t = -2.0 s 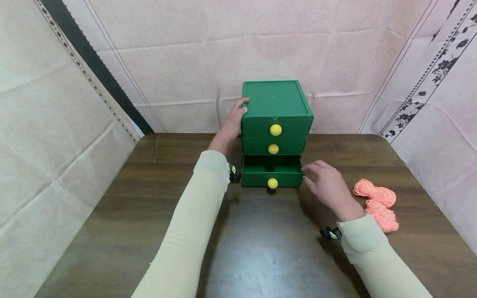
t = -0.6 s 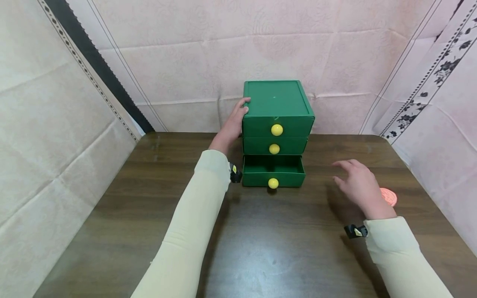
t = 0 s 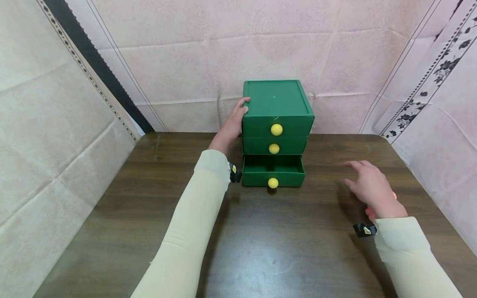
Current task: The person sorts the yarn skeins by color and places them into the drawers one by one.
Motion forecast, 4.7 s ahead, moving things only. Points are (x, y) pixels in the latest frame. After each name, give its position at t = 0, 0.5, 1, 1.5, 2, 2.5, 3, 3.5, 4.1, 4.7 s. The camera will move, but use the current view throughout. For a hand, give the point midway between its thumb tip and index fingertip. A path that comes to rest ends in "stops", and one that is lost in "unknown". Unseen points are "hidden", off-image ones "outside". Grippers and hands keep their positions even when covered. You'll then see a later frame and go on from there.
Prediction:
coral yarn skein, bow-shaped: (376, 192) (376, 192) (376, 192) (364, 189) (361, 185) (356, 177) (351, 175) (344, 174) (332, 171) (317, 167)
right hand: (342, 172) (352, 178) (357, 183) (359, 188) (357, 184) (351, 176) (344, 172) (335, 172) (324, 170) (311, 165)

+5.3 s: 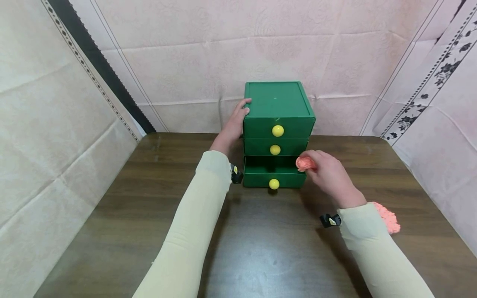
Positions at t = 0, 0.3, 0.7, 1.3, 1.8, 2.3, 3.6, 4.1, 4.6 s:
coral yarn skein, bow-shaped: (306, 164) (301, 163) (298, 163) (295, 163) (292, 163) (288, 165) (283, 169) stops
right hand: (302, 164) (297, 163) (293, 163) (290, 163) (288, 164) (283, 163) (280, 165) (288, 166) (298, 166)

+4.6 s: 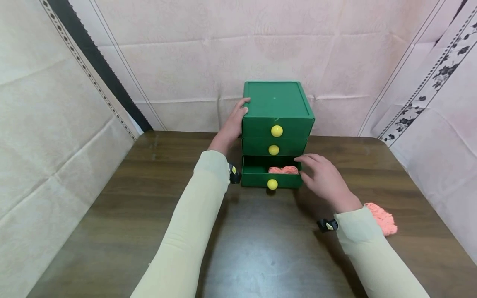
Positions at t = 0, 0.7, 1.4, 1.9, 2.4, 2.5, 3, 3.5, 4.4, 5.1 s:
coral yarn skein, loosely wound: (382, 219) (382, 219) (382, 219) (382, 219) (382, 219) (382, 219) (382, 219) (382, 219) (382, 226) (371, 215)
right hand: (296, 167) (312, 171) (326, 175) (336, 178) (342, 182) (342, 184) (347, 195) (353, 205) (362, 210) (356, 203)

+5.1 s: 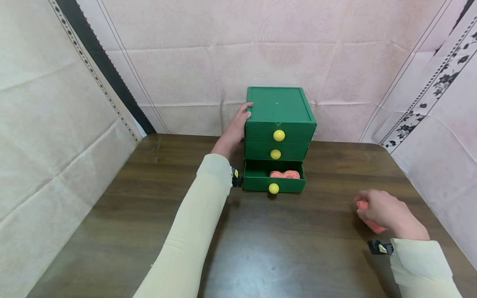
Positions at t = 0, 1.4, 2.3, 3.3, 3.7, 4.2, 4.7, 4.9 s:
coral yarn skein, loosely wound: (371, 218) (338, 183) (325, 172) (306, 168) (297, 167) (287, 166) (278, 165) (275, 166)
right hand: (357, 208) (328, 179) (315, 171) (298, 167) (289, 167) (278, 167) (270, 167) (267, 166)

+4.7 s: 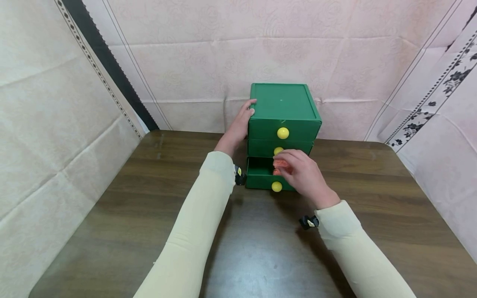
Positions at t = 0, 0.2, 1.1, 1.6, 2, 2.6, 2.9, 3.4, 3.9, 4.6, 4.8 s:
coral yarn skein, loosely wound: (282, 164) (278, 164) (265, 165) (259, 168) stops
right hand: (274, 166) (270, 165) (257, 166) (257, 169) (262, 172) (268, 183) (270, 187) (273, 190) (273, 189) (272, 183) (272, 180)

